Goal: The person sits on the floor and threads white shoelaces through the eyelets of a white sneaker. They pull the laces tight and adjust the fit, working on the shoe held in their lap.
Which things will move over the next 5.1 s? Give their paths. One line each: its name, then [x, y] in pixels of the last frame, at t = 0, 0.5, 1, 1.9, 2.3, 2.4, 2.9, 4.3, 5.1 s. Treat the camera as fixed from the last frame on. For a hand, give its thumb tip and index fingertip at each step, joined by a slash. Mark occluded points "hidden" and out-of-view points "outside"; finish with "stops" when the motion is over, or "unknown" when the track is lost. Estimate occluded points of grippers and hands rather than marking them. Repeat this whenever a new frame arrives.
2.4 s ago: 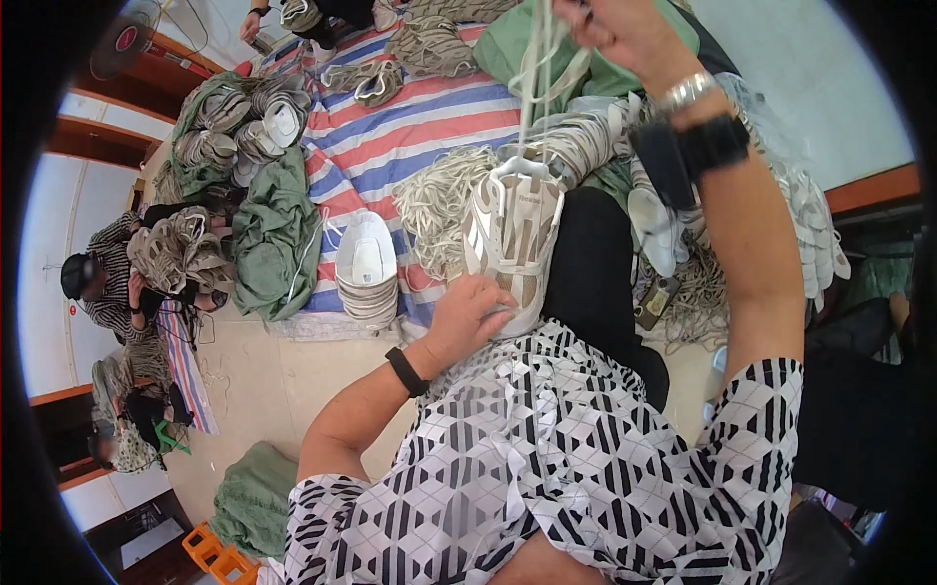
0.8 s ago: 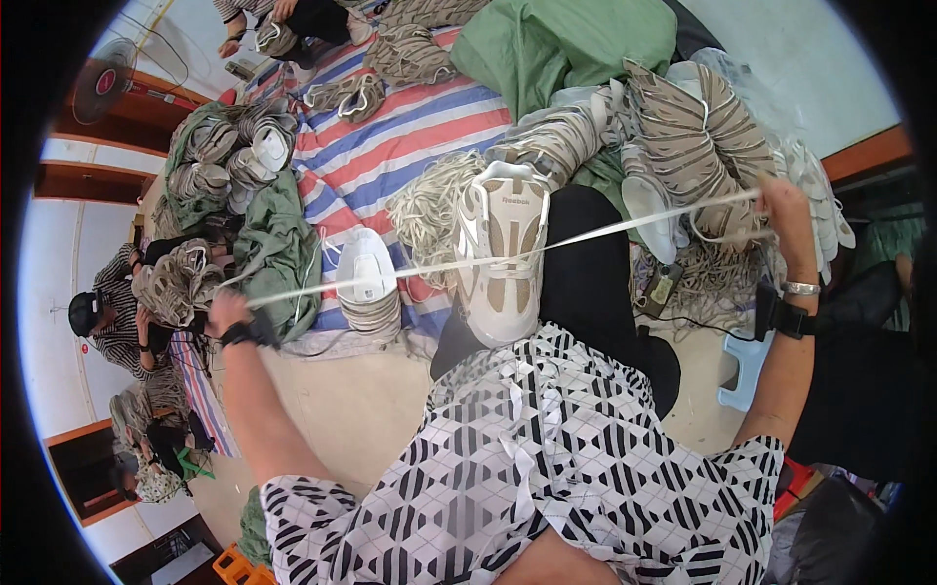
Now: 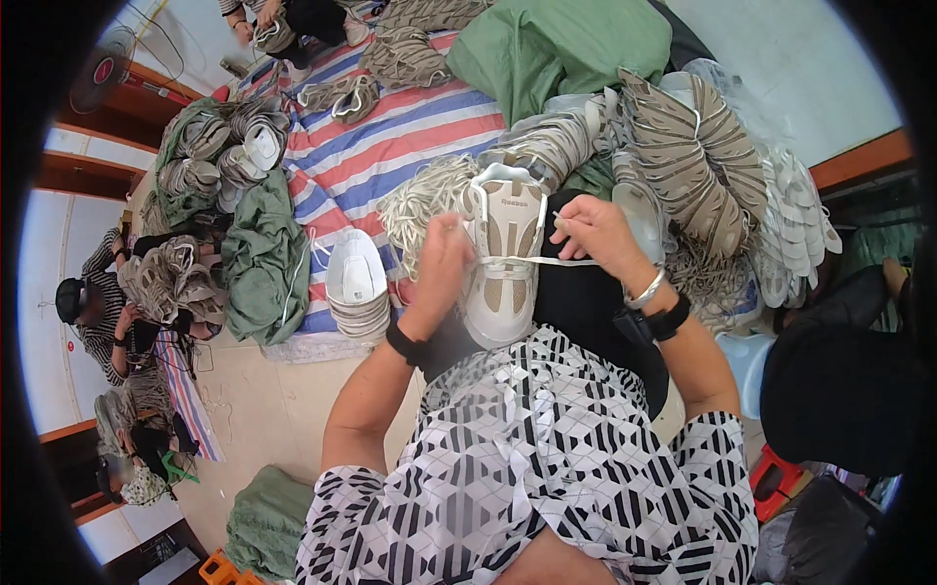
white shoelace: [508, 260] [503, 265] [504, 265] [496, 268] [511, 266] [515, 268] [543, 273] [512, 257] [521, 261]
left hand: [458, 235]/[462, 224] [455, 248]/[464, 254] [471, 260]/[475, 274] [479, 263]/[473, 253] [521, 225]/[520, 229] [526, 235]/[528, 237] [545, 252]/[539, 244] [473, 258]/[478, 239] [488, 267]/[498, 254]
right hand: [561, 225]/[554, 218] [540, 260]/[546, 263] [541, 262]/[540, 263] [540, 269]/[533, 255] [544, 268]/[532, 254] [546, 268]/[536, 255] [551, 262]/[550, 251] [547, 295]/[544, 294] [563, 262]/[557, 258]

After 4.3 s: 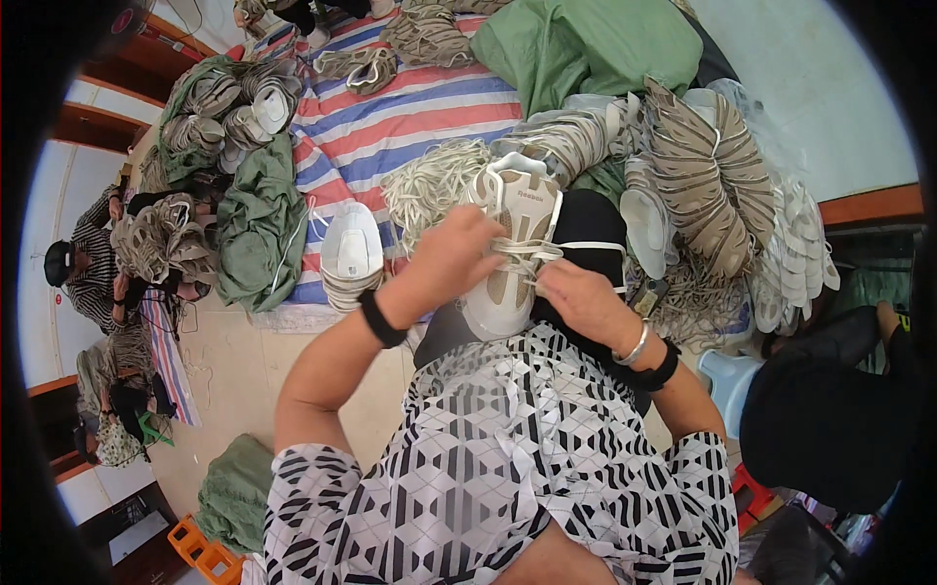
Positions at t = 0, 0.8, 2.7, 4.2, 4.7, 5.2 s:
white shoelace: [523, 250] [531, 256] [503, 237] [511, 250] [507, 245] [501, 250]
left hand: [483, 246]/[491, 228] [496, 257]/[508, 245] [386, 190]/[389, 183] [479, 242]/[480, 253] [481, 237]/[474, 231] [475, 243]/[481, 227]
right hand: [552, 293]/[550, 291] [573, 262]/[568, 256] [549, 248]/[558, 246] [546, 242]/[550, 242] [546, 251]/[542, 241] [527, 241]/[528, 237]

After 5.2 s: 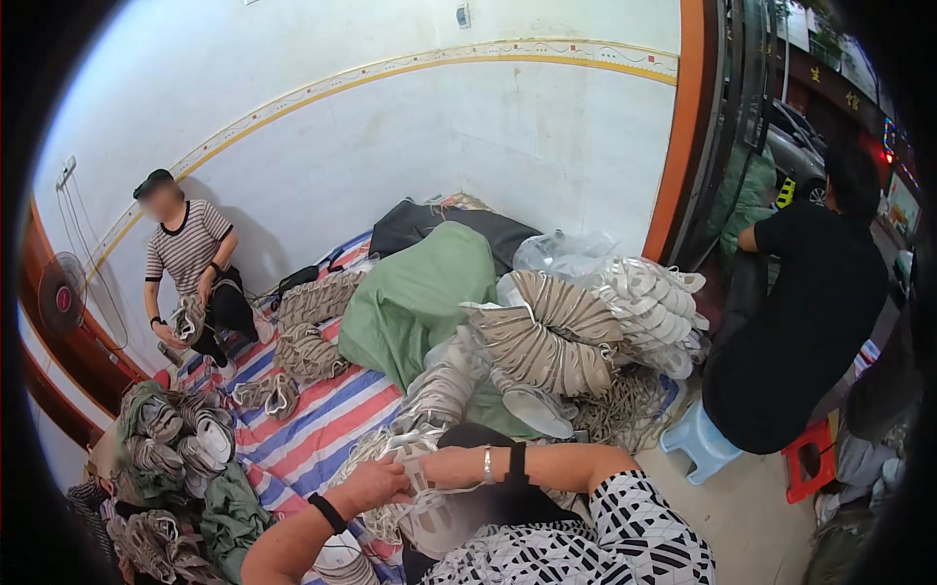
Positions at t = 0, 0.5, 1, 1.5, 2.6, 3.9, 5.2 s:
white shoelace: [425, 497] [421, 498] [420, 493] [441, 480] [433, 490] [437, 488] [422, 487]
left hand: [403, 502]/[401, 490] [416, 488]/[412, 487] [400, 454]/[405, 457] [367, 444]/[377, 448] [412, 497]/[406, 501] [410, 502]/[398, 504] [336, 483]/[345, 488]
right hand: [438, 483]/[439, 480] [438, 480]/[438, 478] [402, 485]/[406, 491] [452, 404]/[448, 416] [467, 508]/[467, 503] [509, 428]/[506, 427] [465, 468]/[463, 465]

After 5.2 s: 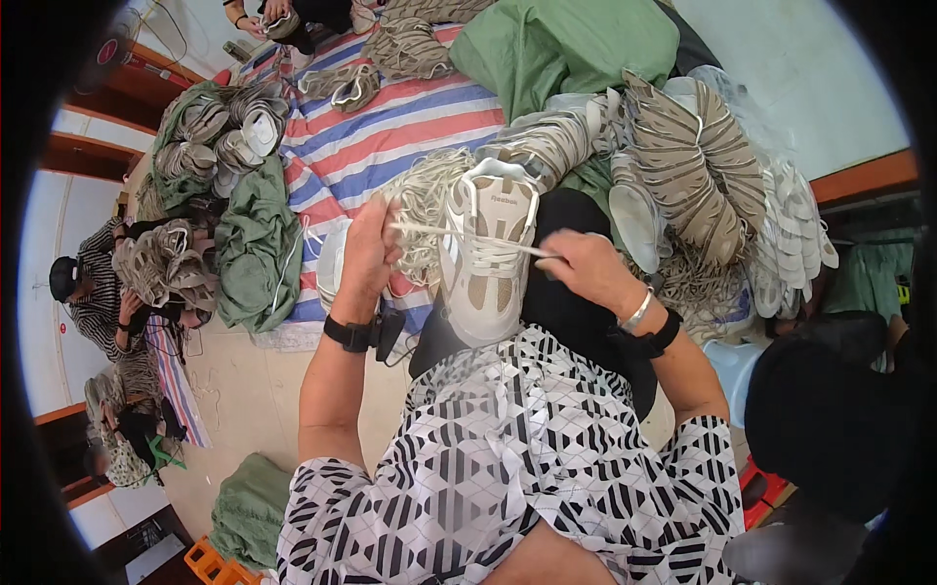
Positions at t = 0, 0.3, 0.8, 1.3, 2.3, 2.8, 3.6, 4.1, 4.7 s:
white shoelace: [492, 246] [497, 249] [498, 252] [496, 254] [493, 251] [487, 255] [527, 244] [515, 250] [525, 246]
left hand: [381, 204]/[391, 213] [400, 237]/[407, 246] [460, 257]/[454, 261] [458, 245]/[462, 258] [462, 242]/[452, 236] [462, 245]/[458, 230] [479, 214]/[475, 212] [474, 219]/[473, 210] [468, 224]/[465, 219]
right hand: [556, 247]/[553, 242] [654, 271]/[652, 285] [551, 218]/[543, 207] [538, 245]/[544, 245] [526, 249]/[526, 243] [514, 242]/[513, 233] [573, 125]/[568, 118] [547, 246]/[535, 247] [518, 277]/[516, 276]

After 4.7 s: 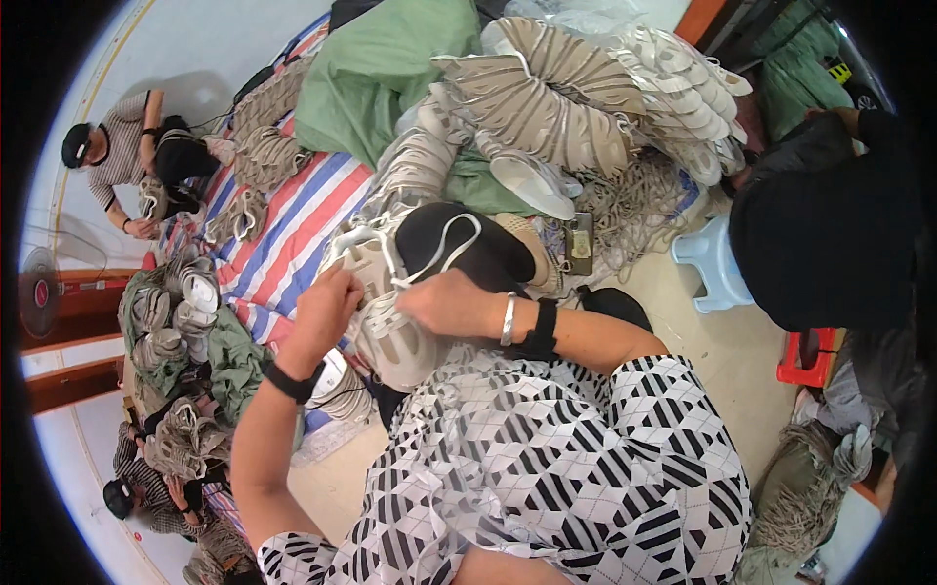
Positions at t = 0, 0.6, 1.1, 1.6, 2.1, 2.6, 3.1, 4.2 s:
white shoelace: [407, 284] [408, 289] [400, 295] [402, 293] [390, 296] [386, 307] [383, 308] [374, 311]
left hand: [351, 296]/[347, 292] [357, 295]/[354, 292] [368, 289]/[363, 283] [357, 299]/[354, 285] [361, 294]/[357, 293] [364, 298]/[359, 293] [353, 293]/[347, 287] [342, 282]/[339, 273]
right hand: [415, 313]/[415, 312] [413, 313]/[407, 312] [423, 310]/[413, 310] [423, 314]/[419, 314] [418, 259]/[404, 260] [394, 275]/[396, 275] [394, 277]/[395, 273] [359, 288]/[359, 281]

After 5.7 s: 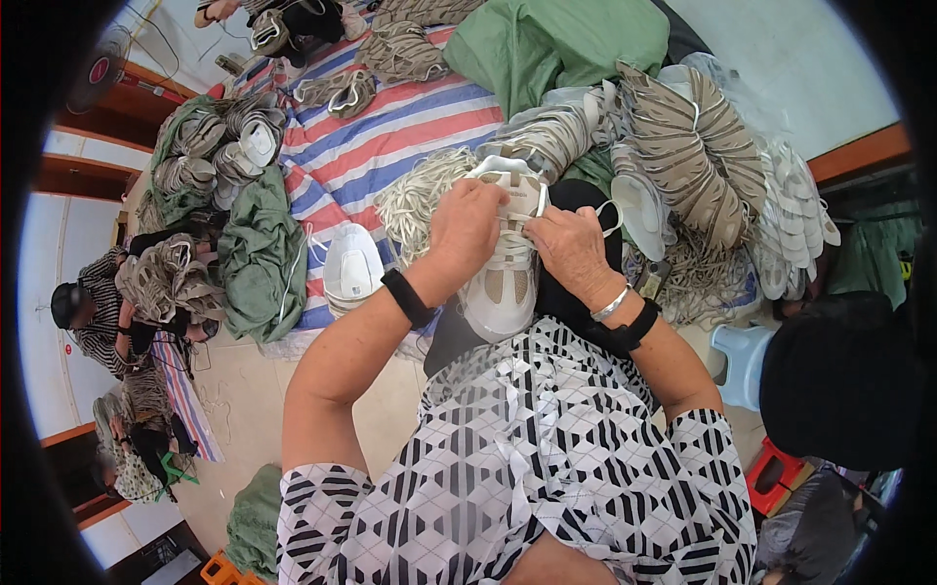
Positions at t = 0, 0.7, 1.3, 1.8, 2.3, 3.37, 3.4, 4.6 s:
left hand: [494, 221]/[504, 205] [505, 226]/[515, 202] [505, 225]/[516, 205] [511, 215]/[509, 207] [511, 216]/[506, 207] [377, 187]/[393, 185] [351, 190]/[366, 185] [485, 243]/[484, 230]
right hand: [534, 235]/[536, 234] [548, 208]/[548, 201] [521, 233]/[532, 229] [533, 216]/[538, 214] [522, 231]/[529, 228] [577, 188]/[573, 195] [600, 191]/[597, 198] [651, 207]/[648, 205]

